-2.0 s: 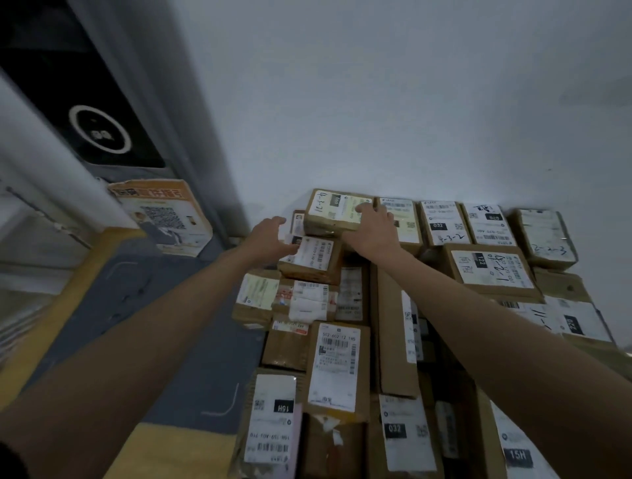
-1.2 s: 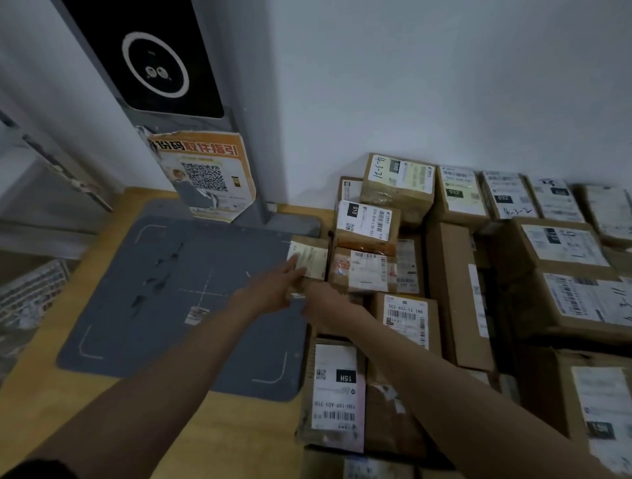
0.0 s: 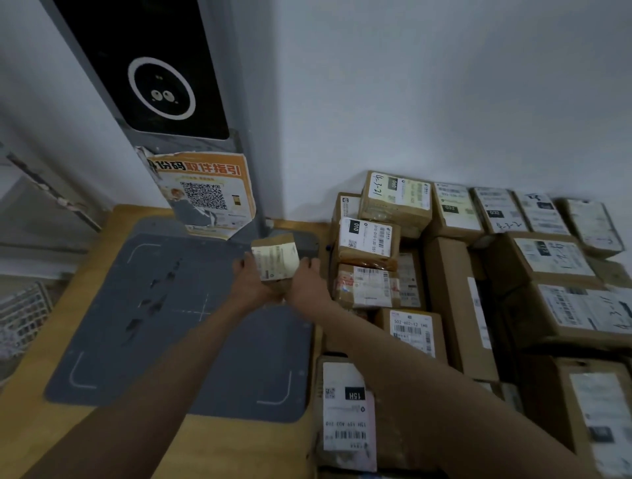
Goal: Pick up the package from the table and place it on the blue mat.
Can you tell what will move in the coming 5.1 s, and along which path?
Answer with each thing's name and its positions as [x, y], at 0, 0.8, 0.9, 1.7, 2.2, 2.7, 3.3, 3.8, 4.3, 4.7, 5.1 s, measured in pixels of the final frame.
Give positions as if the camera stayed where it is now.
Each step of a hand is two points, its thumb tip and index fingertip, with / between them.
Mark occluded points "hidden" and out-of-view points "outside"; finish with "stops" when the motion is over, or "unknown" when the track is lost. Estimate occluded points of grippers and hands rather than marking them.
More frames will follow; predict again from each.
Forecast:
small box with pale yellow label: [275, 260] [310, 319] [334, 329] [560, 435] [506, 431] stops
left hand: [293, 287]/[265, 255] [314, 401]/[333, 347] [336, 416]/[352, 357] outside/[556, 428] outside/[486, 415] outside/[486, 421] outside outside outside outside outside
right hand: [288, 293]/[304, 264] [313, 369]/[324, 320] [341, 382]/[345, 331] outside/[604, 458] outside/[536, 442] outside/[557, 459] outside outside outside outside outside

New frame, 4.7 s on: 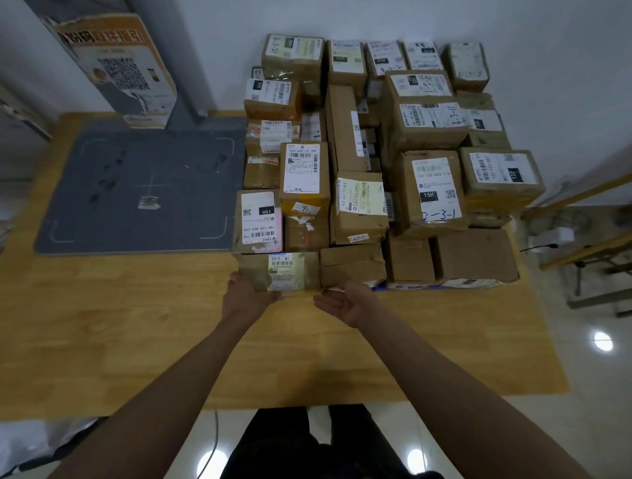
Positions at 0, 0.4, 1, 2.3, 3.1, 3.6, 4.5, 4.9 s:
flat taped box with worn yellowish label: [279, 272] [283, 272] [274, 275] [293, 275] stops
plain brown box with white side label: [353, 266] [355, 265] [355, 267] [365, 269] [360, 263] stops
left hand: [283, 296]/[241, 279] [285, 297]/[234, 267] [329, 286]/[332, 256] [286, 295]/[241, 268] [242, 238]/[247, 225] [241, 232]/[246, 221] [245, 201]/[246, 191] [250, 182]/[256, 181]
right hand: [339, 288]/[336, 285] [348, 279]/[348, 285] [389, 279]/[388, 270] [346, 296]/[344, 298] [286, 302]/[282, 308] [276, 280]/[277, 291] [253, 218]/[259, 214] [256, 206]/[259, 207]

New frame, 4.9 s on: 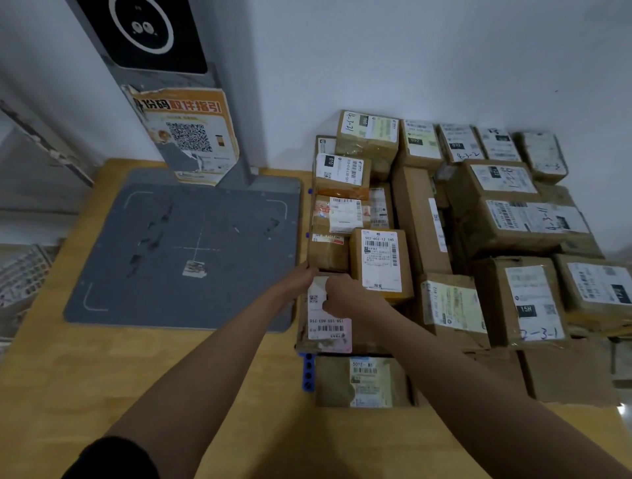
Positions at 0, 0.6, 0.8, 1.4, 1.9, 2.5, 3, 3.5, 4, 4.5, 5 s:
small box with red-printed tape and white label: [342, 214] [342, 214] [346, 213] [361, 214] [369, 213] stops
small orange-taped box with white label: [342, 175] [342, 175] [342, 175] [342, 175] [363, 176] [371, 176] stops
left hand: [320, 269]/[321, 263] [326, 208]/[328, 211] [330, 204]/[331, 208] [330, 190]/[303, 179] [357, 192]/[355, 179] [358, 197]/[343, 196] [379, 252]/[368, 263] [436, 322]/[426, 327] [406, 374]/[403, 392] [426, 415]/[418, 418] [474, 454]/[482, 449]
right hand: [328, 299]/[329, 299] [352, 225]/[355, 221] [359, 220]/[363, 218] [364, 210]/[381, 195] [376, 200]/[389, 179] [390, 206]/[394, 185] [460, 262]/[463, 253] [470, 335]/[470, 333] [483, 387]/[475, 395] [478, 417]/[468, 412] outside/[566, 448]

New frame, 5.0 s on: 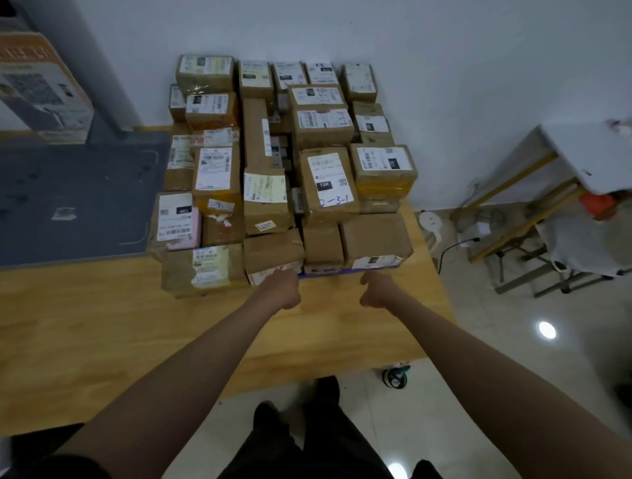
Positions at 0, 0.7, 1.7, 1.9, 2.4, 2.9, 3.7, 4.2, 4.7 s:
left hand: [288, 294]/[295, 290] [326, 284]/[326, 268] [392, 168]/[388, 162] [397, 162]/[394, 154] [385, 159]/[381, 149] [380, 135]/[376, 117] [379, 139]/[370, 118] [376, 138]/[368, 116] [367, 107]/[362, 81]
right hand: [365, 297]/[365, 282] [399, 279]/[390, 264] [443, 213]/[437, 200] [431, 205]/[424, 193] [413, 193]/[406, 194] [389, 169]/[386, 159] [383, 166]/[381, 147] [376, 158]/[376, 135] [376, 141]/[373, 124]

